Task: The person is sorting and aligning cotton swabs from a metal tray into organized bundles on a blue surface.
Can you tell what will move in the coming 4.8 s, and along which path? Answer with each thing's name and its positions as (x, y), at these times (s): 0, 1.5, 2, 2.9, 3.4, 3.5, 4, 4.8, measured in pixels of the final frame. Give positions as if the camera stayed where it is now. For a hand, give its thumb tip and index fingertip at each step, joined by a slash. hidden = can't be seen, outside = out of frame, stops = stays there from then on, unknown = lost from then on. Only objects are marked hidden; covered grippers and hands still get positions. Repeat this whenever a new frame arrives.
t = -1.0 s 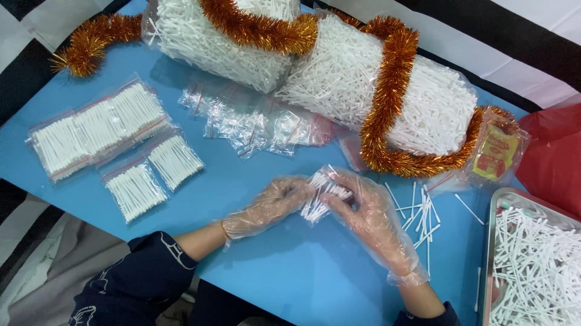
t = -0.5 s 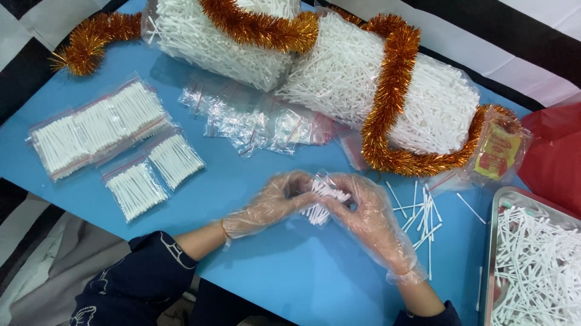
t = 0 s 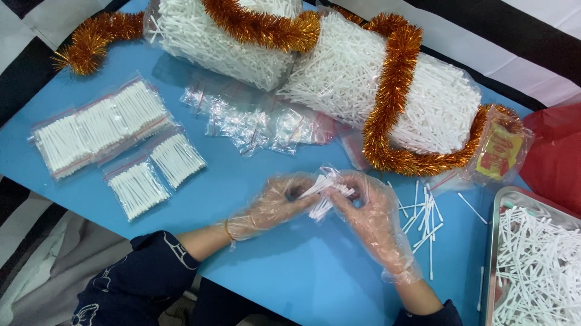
small zip bag of cotton swabs: (326, 193) (326, 201) (322, 200) (314, 195) (314, 203) (314, 206) (310, 200) (309, 198)
left hand: (326, 198)/(320, 193) (319, 197)/(322, 199) (325, 194)/(314, 197) (317, 201)/(312, 206) (318, 201)/(320, 201) (321, 204)/(323, 202) (317, 184)/(323, 182) (310, 176)/(315, 185)
right hand: (320, 189)/(333, 180) (315, 199)/(323, 179) (311, 204)/(317, 176) (332, 197)/(327, 187) (325, 201)/(323, 189) (326, 200)/(324, 195) (327, 196)/(337, 188) (324, 197)/(321, 184)

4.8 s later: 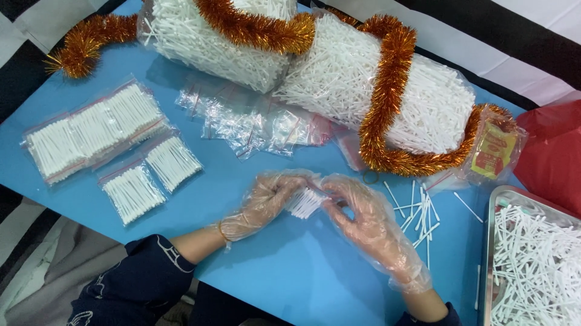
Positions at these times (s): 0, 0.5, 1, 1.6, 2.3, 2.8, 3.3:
small zip bag of cotton swabs: (307, 200) (305, 200) (305, 197) (309, 206) (300, 219) (278, 230) (207, 216)
left hand: (307, 177)/(312, 186) (305, 183)/(318, 176) (317, 207)/(318, 174) (312, 184)/(312, 189) (311, 184)/(298, 199) (289, 221)/(281, 233) (202, 200)/(187, 221)
right hand: (321, 199)/(318, 186) (324, 200)/(316, 191) (327, 197)/(322, 190) (331, 193)/(334, 190) (311, 206)/(314, 197) (287, 217)/(289, 211) (216, 203)/(212, 186)

